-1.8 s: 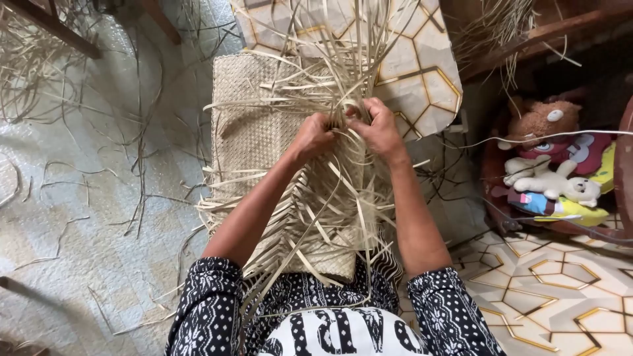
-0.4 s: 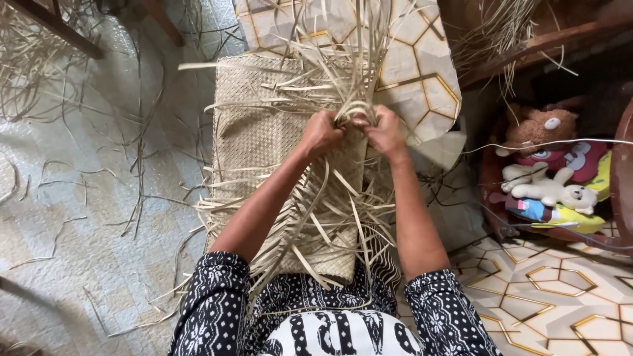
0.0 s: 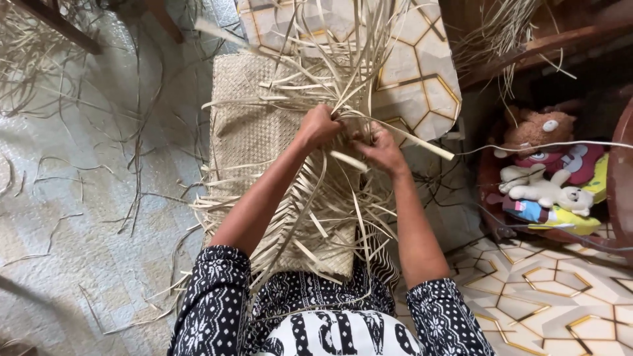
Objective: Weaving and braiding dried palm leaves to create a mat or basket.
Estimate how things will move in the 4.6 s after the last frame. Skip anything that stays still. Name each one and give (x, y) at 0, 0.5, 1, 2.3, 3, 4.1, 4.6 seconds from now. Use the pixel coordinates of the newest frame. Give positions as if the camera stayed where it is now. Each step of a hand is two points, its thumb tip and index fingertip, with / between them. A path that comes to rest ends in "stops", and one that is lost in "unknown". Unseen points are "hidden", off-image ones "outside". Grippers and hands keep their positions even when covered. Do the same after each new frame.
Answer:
left hand: (341, 132)/(340, 132) (349, 127)/(347, 124) (345, 128)/(344, 127) (308, 153)/(310, 149) (301, 150)/(310, 150) (349, 137)/(339, 138) (335, 144)/(327, 150)
right hand: (343, 146)/(349, 138) (331, 197)/(327, 183) (352, 164)/(357, 149) (321, 162)/(329, 151) (326, 148)/(324, 149) (323, 111)/(328, 122) (338, 93)/(349, 109)

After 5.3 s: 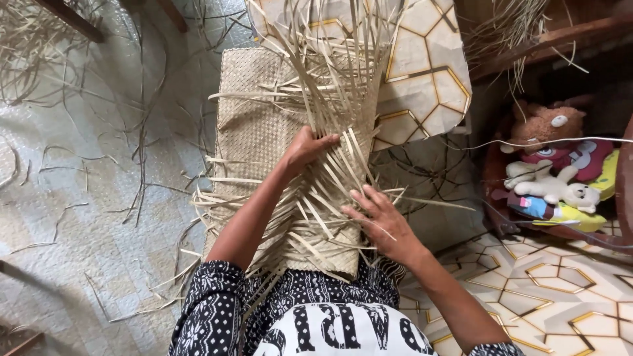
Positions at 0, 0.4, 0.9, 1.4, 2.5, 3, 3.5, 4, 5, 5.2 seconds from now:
partly woven palm leaf mat: (293, 162) (294, 189) (303, 185) (309, 183) (314, 178) (309, 176) stops
left hand: (344, 143)/(329, 154) (341, 162)/(327, 167) (364, 172)/(344, 180) (374, 167)/(357, 176) (365, 139)/(354, 166) (334, 170)/(334, 170) (328, 169)/(335, 167) (340, 169)/(340, 174) (341, 168)/(344, 168) (339, 168)/(344, 169)
right hand: (364, 224)/(344, 208) (353, 247)/(346, 236) (401, 165)/(394, 162) (374, 159)/(374, 158) (300, 206)/(298, 205) (305, 211)/(301, 211) (328, 152)/(334, 152) (350, 188)/(339, 184) (345, 157)/(343, 153) (345, 164)/(348, 160)

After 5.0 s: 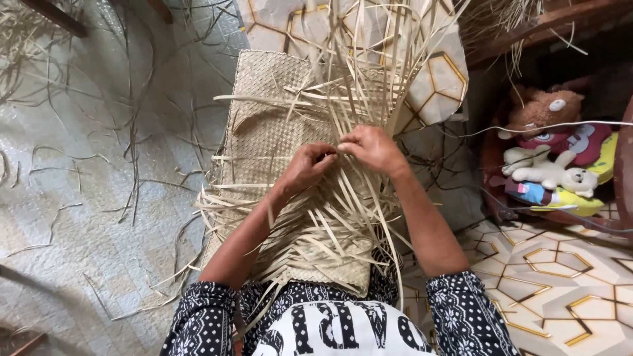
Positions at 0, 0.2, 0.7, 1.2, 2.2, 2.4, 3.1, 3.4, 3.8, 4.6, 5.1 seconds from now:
left hand: (337, 161)/(339, 161) (334, 161)/(340, 162) (345, 158)/(347, 163) (348, 161)/(347, 161) (352, 153)/(353, 156) (351, 159)/(350, 155) (353, 151)/(354, 151) (352, 152)/(354, 151) (362, 156)/(364, 152) stops
right hand: (340, 150)/(339, 145) (340, 157)/(344, 153) (348, 167)/(355, 164) (355, 132)/(358, 140) (354, 148)/(360, 153) (352, 135)/(357, 133) (362, 157)/(369, 167) (360, 161)/(361, 163) (364, 139)/(363, 143) (353, 163)/(363, 161) (365, 156)/(373, 171)

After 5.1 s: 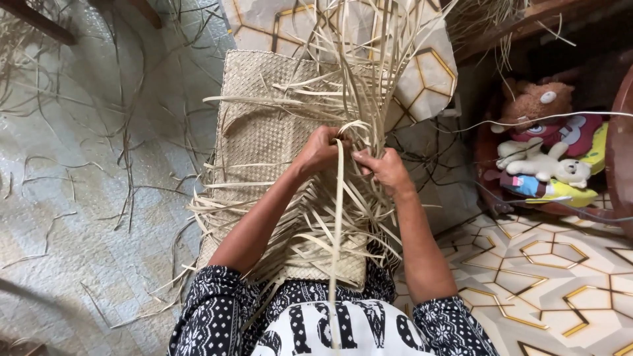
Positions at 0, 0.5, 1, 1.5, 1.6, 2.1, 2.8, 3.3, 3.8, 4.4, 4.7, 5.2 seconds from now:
right hand: (353, 156)/(363, 170) (349, 137)/(362, 126) (345, 157)/(349, 154) (358, 152)/(360, 152) (361, 145)/(364, 152) (364, 146)/(361, 155) (347, 137)/(361, 130) (362, 147)/(374, 154) (358, 132)/(364, 126) (365, 145)/(374, 139) (376, 157)/(390, 130) (350, 221)/(348, 193)

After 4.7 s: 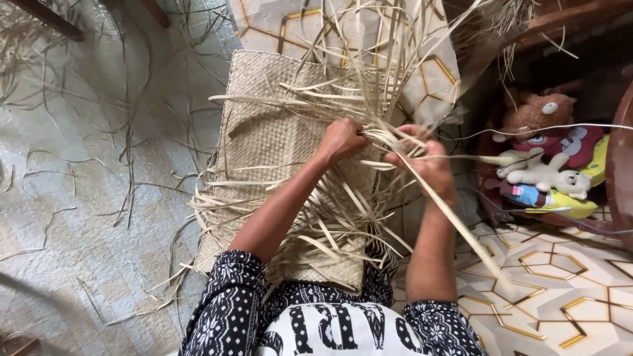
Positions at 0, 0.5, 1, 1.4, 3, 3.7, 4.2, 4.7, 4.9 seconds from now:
left hand: (365, 144)/(363, 146) (362, 149)/(359, 148) (357, 148)/(357, 147) (352, 137)/(351, 138) outside (348, 154)/(334, 166) (357, 146)/(342, 152) (356, 141)/(343, 147) (358, 141)/(340, 147)
right hand: (380, 159)/(395, 133) (354, 221)/(352, 193) (376, 198)/(386, 180) (495, 238)/(515, 232) (353, 190)/(377, 163) (360, 138)/(354, 127) (356, 133)/(358, 130) (350, 137)/(351, 137) (312, 167)/(309, 166)

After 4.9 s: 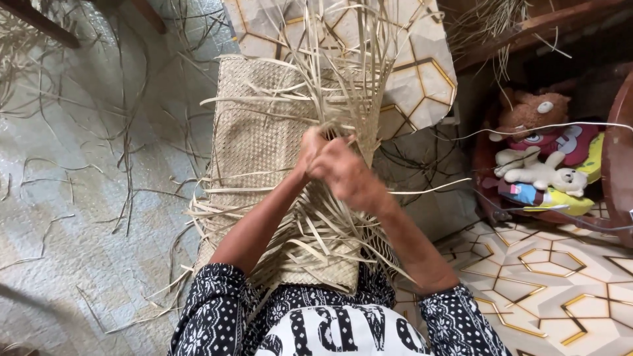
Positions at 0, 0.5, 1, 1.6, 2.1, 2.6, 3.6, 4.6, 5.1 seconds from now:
left hand: (356, 145)/(338, 152) (310, 159)/(307, 159) (304, 157)/(311, 157) (316, 159)/(318, 159) (317, 155)/(320, 158) (320, 156)/(323, 157) (319, 158)/(322, 157) (327, 153)/(325, 156) (331, 152)/(332, 152)
right hand: (312, 173)/(309, 172) (282, 212)/(267, 205) (305, 143)/(304, 137) (323, 164)/(328, 163) (327, 165)/(329, 166) (329, 165)/(332, 165) (324, 160)/(331, 156) (329, 134)/(332, 126) (337, 152)/(344, 155)

